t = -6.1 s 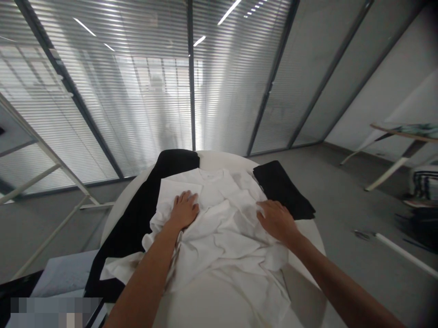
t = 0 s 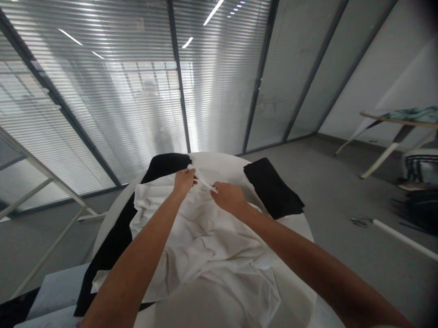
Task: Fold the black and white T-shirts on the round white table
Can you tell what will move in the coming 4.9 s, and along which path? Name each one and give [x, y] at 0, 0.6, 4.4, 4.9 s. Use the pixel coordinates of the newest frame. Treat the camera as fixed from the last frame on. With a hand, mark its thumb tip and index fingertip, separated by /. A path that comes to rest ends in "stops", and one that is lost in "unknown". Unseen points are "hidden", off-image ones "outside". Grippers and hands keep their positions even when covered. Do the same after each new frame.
white T-shirt: [202, 235] [203, 233] [203, 220] [202, 220]
left hand: [196, 170]/[197, 175] [189, 158]/[191, 161] [189, 183]/[186, 177] [195, 196]/[192, 188]
right hand: [213, 191]/[216, 190] [248, 195]/[241, 190] [225, 178]/[223, 171] [217, 199]/[215, 192]

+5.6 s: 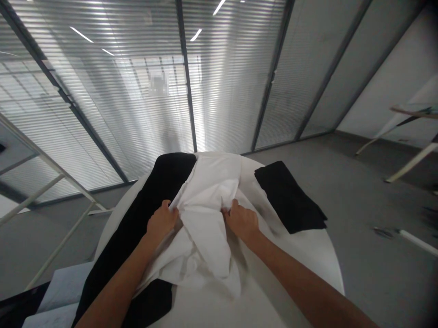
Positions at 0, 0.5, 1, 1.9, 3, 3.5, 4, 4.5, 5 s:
white T-shirt: [204, 222] [207, 223] [222, 211] [222, 205] [224, 200] [221, 206] [219, 208] [222, 206] [224, 206]
left hand: [176, 210]/[172, 206] [185, 213]/[181, 204] [206, 213]/[205, 209] [211, 217]/[213, 212] [212, 203]/[207, 194] [209, 230]/[212, 219] [206, 230]/[206, 224] [221, 243]/[221, 230] [209, 245]/[212, 232]

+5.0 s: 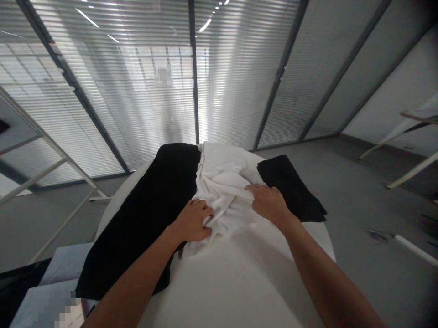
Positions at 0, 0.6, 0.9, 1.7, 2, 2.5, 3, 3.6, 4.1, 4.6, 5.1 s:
white T-shirt: [224, 194] [224, 194] [221, 195] [221, 195] [220, 194] [222, 194] [222, 189] [222, 190] [222, 178] [223, 189] [222, 189]
left hand: [208, 230]/[212, 218] [212, 207]/[214, 191] [211, 207]/[215, 195] [198, 210]/[200, 206] [199, 214]/[209, 212] [200, 218]/[210, 218] [205, 219]/[213, 209] [209, 212]/[208, 207] [213, 195]/[213, 187] [192, 213]/[206, 208] [195, 202]/[204, 198]
right hand: [258, 197]/[247, 189] [237, 198]/[230, 183] [224, 230]/[220, 187] [223, 216]/[222, 218] [216, 226]/[217, 226] [251, 218]/[242, 211] [242, 206]/[230, 193] [240, 214]/[227, 200] [242, 197]/[235, 187] [254, 220]/[239, 214] [243, 214]/[240, 209]

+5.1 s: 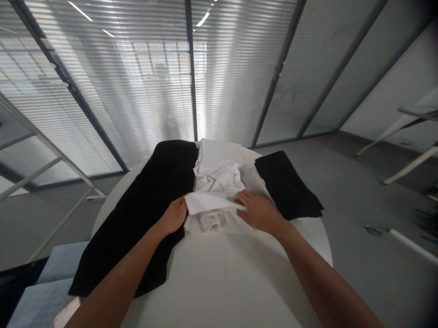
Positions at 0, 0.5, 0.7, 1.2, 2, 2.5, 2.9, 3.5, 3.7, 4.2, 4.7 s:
white T-shirt: [219, 186] [220, 184] [220, 185] [219, 184] [219, 186] [220, 186] [220, 186] [220, 187] [221, 188] [221, 196] [218, 190]
left hand: [191, 199]/[201, 195] [188, 191]/[195, 184] [187, 191]/[193, 186] [185, 190]/[193, 187] [198, 215]/[199, 214] [190, 208]/[195, 204] [190, 213]/[196, 210] [184, 218]/[192, 220] [185, 219]/[194, 219] [189, 220]/[193, 222] [181, 218]/[193, 205]
right hand: [241, 210]/[237, 205] [229, 216]/[225, 191] [239, 212]/[230, 189] [223, 209]/[222, 185] [247, 222]/[226, 205] [256, 224]/[238, 203] [253, 206]/[238, 197] [261, 205]/[250, 209] [266, 208]/[255, 214] [262, 218]/[257, 226] [240, 205]/[234, 203]

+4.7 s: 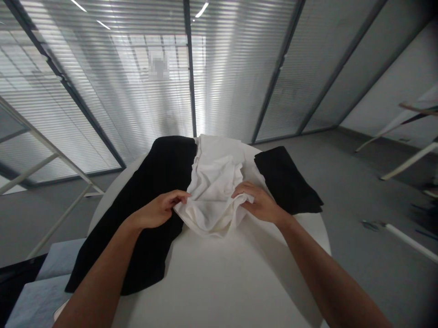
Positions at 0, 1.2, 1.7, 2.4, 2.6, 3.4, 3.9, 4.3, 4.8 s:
white T-shirt: [217, 185] [220, 204] [215, 216] [216, 217] [216, 217] [216, 227] [217, 234] [217, 233] [219, 240]
left hand: [179, 214]/[192, 200] [178, 236]/[178, 241] [190, 211]/[186, 224] [191, 203]/[185, 210] [193, 204]/[186, 211] [190, 205]/[184, 216] [190, 217]/[180, 222] [190, 210]/[184, 213] [191, 207]/[181, 214]
right hand: [239, 201]/[233, 198] [273, 245]/[258, 244] [249, 216]/[235, 212] [247, 204]/[235, 203] [250, 203]/[241, 204] [250, 208]/[248, 210] [250, 207]/[243, 205] [252, 201]/[244, 194] [251, 203]/[246, 196]

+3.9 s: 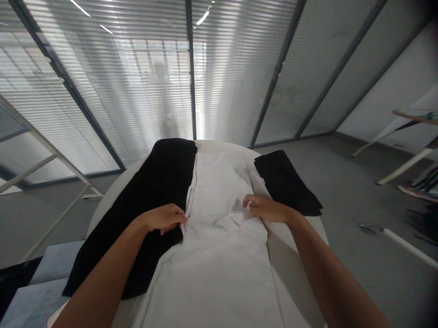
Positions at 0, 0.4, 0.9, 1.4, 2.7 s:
white T-shirt: [217, 237] [217, 236] [219, 243] [216, 247] [216, 246]
left hand: [190, 219]/[180, 225] [190, 212]/[185, 215] [192, 210]/[181, 217] [190, 203]/[183, 213] [192, 188]/[184, 192]
right hand: [250, 210]/[243, 207] [251, 204]/[244, 197] [251, 206]/[245, 199] [249, 203]/[246, 199] [247, 188]/[247, 184]

